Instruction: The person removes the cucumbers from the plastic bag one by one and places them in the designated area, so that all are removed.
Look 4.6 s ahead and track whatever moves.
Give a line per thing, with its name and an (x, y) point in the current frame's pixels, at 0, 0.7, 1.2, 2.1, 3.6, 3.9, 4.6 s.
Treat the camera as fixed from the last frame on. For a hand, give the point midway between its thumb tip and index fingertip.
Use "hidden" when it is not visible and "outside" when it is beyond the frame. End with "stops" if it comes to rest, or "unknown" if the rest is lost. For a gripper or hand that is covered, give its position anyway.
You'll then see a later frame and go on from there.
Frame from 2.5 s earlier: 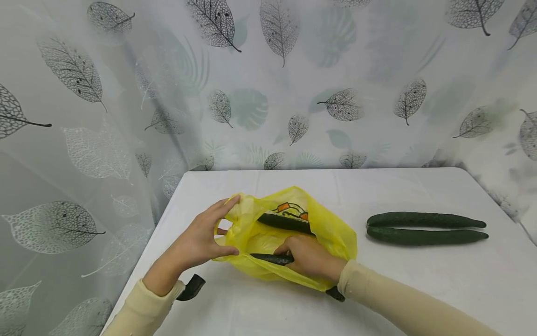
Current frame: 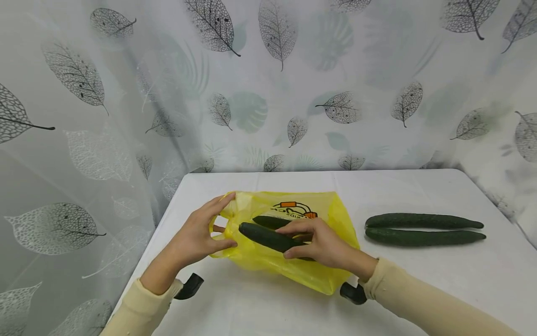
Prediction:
curved green cucumber: (281, 243) (294, 211) (335, 183) (374, 214) (422, 245) (425, 249) (426, 252)
right hand: (282, 243) (298, 215) (334, 189) (364, 216) (411, 251) (414, 253) (414, 256)

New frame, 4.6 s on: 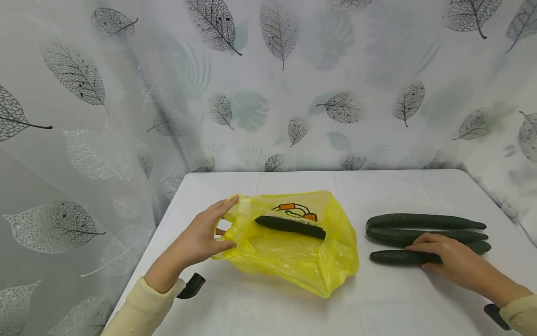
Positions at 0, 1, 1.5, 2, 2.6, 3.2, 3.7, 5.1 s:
right hand: (417, 260) (402, 257) (365, 254) (332, 256) (293, 234) (272, 220) (269, 227) (281, 226)

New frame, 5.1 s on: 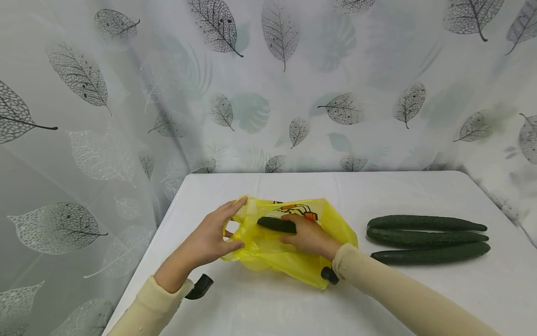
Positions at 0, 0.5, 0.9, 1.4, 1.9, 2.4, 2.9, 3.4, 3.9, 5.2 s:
yellow plastic bag: (290, 243) (291, 240) (290, 238) (289, 239) (288, 240) (289, 241) (288, 241) (289, 243) (290, 242) (285, 230)
straight green cucumber: (287, 226) (285, 226) (283, 226) (281, 227) (281, 230) (282, 232) (282, 223) (295, 211) (315, 196) (381, 220)
left hand: (248, 221) (250, 221) (249, 222) (245, 221) (240, 218) (238, 217) (238, 219) (239, 219) (238, 219) (232, 214)
right hand: (282, 227) (281, 226) (284, 227) (284, 228) (284, 230) (281, 235) (280, 221) (292, 205) (313, 186) (368, 220)

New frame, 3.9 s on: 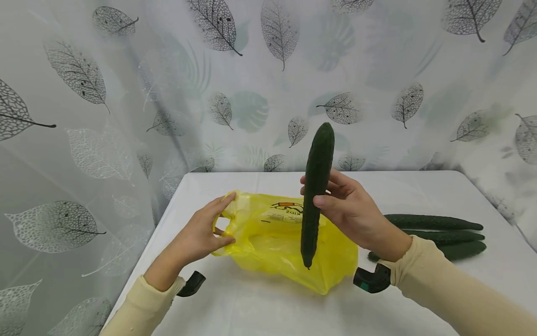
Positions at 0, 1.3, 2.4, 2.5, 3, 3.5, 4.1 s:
yellow plastic bag: (289, 241) (284, 229) (287, 227) stops
straight green cucumber: (315, 195) (382, 220) (423, 269) stops
right hand: (312, 185) (366, 219) (407, 271) (407, 272) (407, 272) (408, 270) (405, 272)

